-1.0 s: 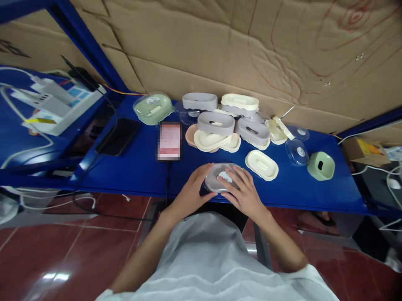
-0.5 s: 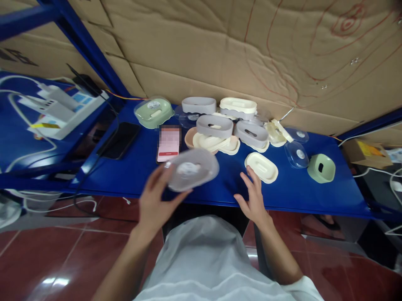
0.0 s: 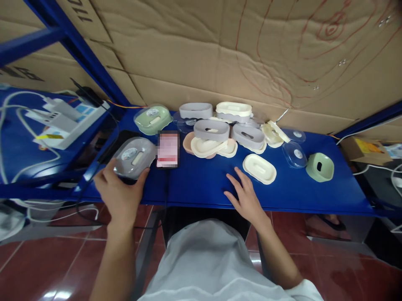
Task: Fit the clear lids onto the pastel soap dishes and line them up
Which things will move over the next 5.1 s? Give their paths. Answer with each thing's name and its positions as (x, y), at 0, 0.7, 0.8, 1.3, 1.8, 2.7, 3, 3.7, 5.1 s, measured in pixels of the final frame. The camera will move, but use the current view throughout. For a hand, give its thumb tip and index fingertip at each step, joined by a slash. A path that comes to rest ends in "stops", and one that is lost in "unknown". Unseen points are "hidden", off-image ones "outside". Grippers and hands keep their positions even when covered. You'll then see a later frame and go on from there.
cream soap dish base: (207, 147) (207, 147) (207, 147) (225, 173) (216, 189) (219, 186) (214, 190) hidden hidden
peach soap dish: (188, 143) (188, 143) (188, 143) (188, 143) (188, 143) (231, 159) (223, 174) (216, 186) (217, 187)
clear lid with sticker: (295, 154) (295, 154) (295, 154) (295, 154) (295, 154) (295, 154) (295, 154) (289, 156) (218, 186)
cream soap dish base: (259, 169) (259, 169) (259, 169) (259, 169) (262, 170) (267, 170) stops
left hand: (149, 172)/(114, 160) (153, 172)/(112, 161) (151, 175)/(114, 162) (214, 190)/(217, 183) (205, 200)/(207, 197) (208, 198)/(209, 196) (209, 195)/(213, 181) (209, 197)/(215, 191) (210, 199)/(212, 176)
right hand: (227, 192)/(227, 174) (225, 189)/(222, 176) (221, 183)/(214, 171) (221, 191)/(215, 187) (260, 181)/(259, 173) (238, 177)/(230, 166) (232, 188)/(223, 179) (283, 160)/(292, 153) (226, 202)/(215, 195)

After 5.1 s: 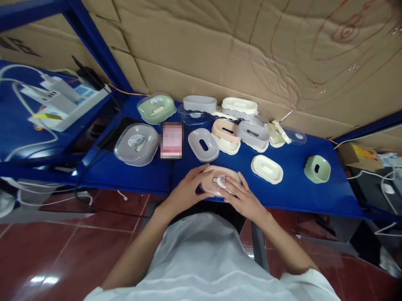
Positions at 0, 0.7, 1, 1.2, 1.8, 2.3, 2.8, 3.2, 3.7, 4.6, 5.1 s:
peach soap dish: (219, 181) (217, 181) (217, 181) (218, 181) (216, 184) (203, 170) (201, 155) stops
clear lid with sticker: (220, 180) (219, 179) (219, 179) (220, 180) (217, 182) (204, 168) (202, 153) stops
grey soap dish: (203, 145) (203, 145) (203, 145) (203, 145) (203, 145) (238, 159) (238, 184) (248, 165) (250, 171) (242, 174) (240, 179)
cream soap dish base: (267, 169) (267, 169) (267, 169) (267, 169) (267, 169) (267, 169) (266, 168) (253, 179) (245, 182) hidden hidden
clear lid with sticker: hidden hidden hidden hidden hidden hidden hidden hidden hidden (292, 134) (271, 176)
left hand: (211, 193)/(214, 170) (212, 196)/(213, 169) (211, 195)/(213, 170) (212, 194)/(214, 171) (207, 198)/(209, 173) (198, 182)/(192, 162) (221, 192)/(228, 188) (234, 178)/(238, 177) (236, 180)/(244, 179) (231, 187)/(237, 184) (227, 191)/(232, 188)
right hand: (226, 196)/(217, 189) (227, 195)/(216, 187) (226, 197)/(215, 190) (225, 198)/(216, 190) (232, 184)/(223, 169) (242, 183)/(238, 172) (266, 181)/(263, 174) (259, 188)/(263, 174) (252, 189)/(250, 179) (292, 136)/(293, 132) (272, 194)/(275, 174)

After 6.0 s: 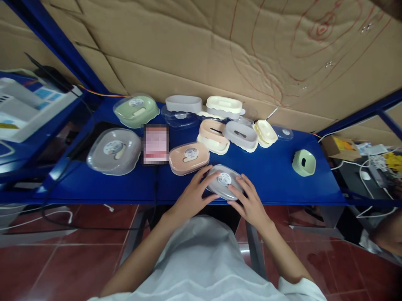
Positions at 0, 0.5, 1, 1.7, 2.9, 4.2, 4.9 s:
peach soap dish: (189, 158) (194, 161) (255, 178) (269, 161) stops
clear lid with sticker: (190, 156) (195, 158) (256, 175) (270, 159) stops
grey soap dish: (224, 183) (277, 176) (293, 163) stops
clear lid with sticker: (224, 180) (278, 173) (294, 160) stops
cream soap dish base: (214, 145) (214, 145) (214, 145) (198, 169) (212, 177) (213, 179) (184, 160)
grey soap dish: (241, 134) (241, 134) (241, 134) (238, 137) (230, 138) (230, 138) (216, 168)
clear lid with sticker: hidden hidden hidden (246, 124) (253, 144) (232, 163) (237, 162)
left hand: (217, 194)/(220, 174) (194, 177)/(195, 165) (236, 187)/(253, 178) (202, 186)/(212, 180) (204, 189)/(210, 172) (204, 191)/(207, 181) (174, 179)/(175, 174)
right hand: (230, 202)/(228, 187) (273, 188)/(282, 177) (269, 183)/(271, 168) (227, 160)/(217, 148) (258, 149)/(254, 147) (235, 180)/(236, 161) (226, 185)/(221, 176)

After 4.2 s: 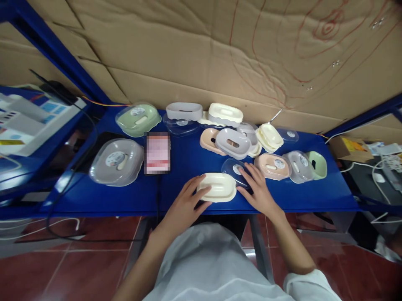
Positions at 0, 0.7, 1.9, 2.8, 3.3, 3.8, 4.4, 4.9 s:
cream soap dish base: (217, 187) (186, 170) (210, 199) hidden hidden hidden hidden hidden
peach soap dish: (211, 140) (211, 140) (211, 140) (211, 140) (211, 140) (211, 140) (214, 172) (208, 179)
grey soap dish: (233, 143) (219, 176) (209, 185) (215, 187) (259, 167) (335, 165) stops
clear lid with sticker: (236, 171) (242, 170) (242, 170) (215, 185) (260, 164) (336, 162) (338, 165) (338, 165)
grey soap dish: (247, 133) (247, 133) (247, 133) (247, 133) (247, 133) (247, 133) (248, 138) (236, 167)
left hand: (208, 200)/(211, 189) (177, 190)/(177, 186) (200, 201)/(202, 190) (208, 200)/(205, 176) (208, 198)/(206, 174) (207, 193)/(211, 179) (206, 180)/(213, 175) (202, 191)/(205, 188)
right hand: (239, 188)/(240, 168) (230, 194)/(225, 185) (227, 196)/(222, 182) (221, 203)/(213, 191) (264, 183)/(273, 166) (336, 166)/(340, 161) (244, 149)/(244, 139) (243, 182)/(236, 175)

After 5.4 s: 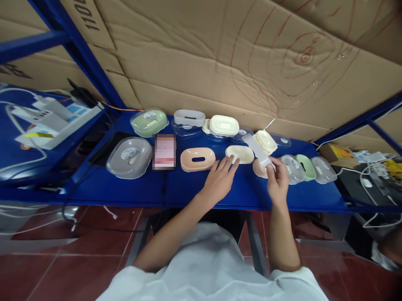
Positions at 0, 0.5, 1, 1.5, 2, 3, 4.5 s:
grey soap dish: (232, 172) (231, 183) (223, 186) (218, 188) (216, 182) (219, 182) (220, 182)
cream soap dish base: (240, 155) (222, 195) hidden hidden hidden hidden hidden
clear lid with sticker: (242, 135) (242, 135) (242, 135) (239, 141) (223, 175) (220, 180) (222, 180)
left hand: (230, 175)/(239, 162) (215, 197)/(222, 189) (216, 198)/(221, 193) (215, 200)/(216, 195) (212, 196)/(214, 176) (211, 196)/(211, 176) (212, 197)/(215, 176)

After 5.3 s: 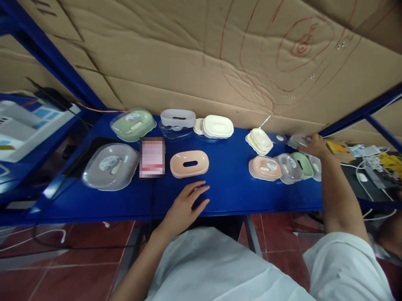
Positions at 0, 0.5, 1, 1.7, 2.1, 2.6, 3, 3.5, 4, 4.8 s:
small green soap dish: (303, 166) (303, 168) (305, 166) (215, 189) (209, 178) (212, 184) (215, 183) (211, 184) (211, 185) (204, 193)
cream soap dish base: (261, 140) (261, 140) (261, 140) (258, 139) (231, 172) (209, 204) (207, 198) hidden hidden hidden
clear lid with sticker: (279, 139) (279, 139) (279, 139) (279, 139) (279, 139) (279, 139) (279, 139) (279, 139) (256, 154) (205, 190)
left hand: (206, 199)/(210, 187) (207, 199)/(210, 191) (207, 200)/(210, 194) (209, 203)/(214, 195) (201, 198)/(205, 186) (214, 207)/(211, 187) (205, 201)/(210, 186) (206, 202)/(210, 189) (205, 200)/(210, 189) (206, 202)/(196, 171)
right hand: (298, 145)/(307, 137) (295, 155)/(301, 161) (301, 145)/(307, 148) (256, 146)/(260, 144) (232, 180)/(229, 179) (225, 195)/(218, 185) (228, 192)/(219, 187) (224, 199)/(214, 193) unknown

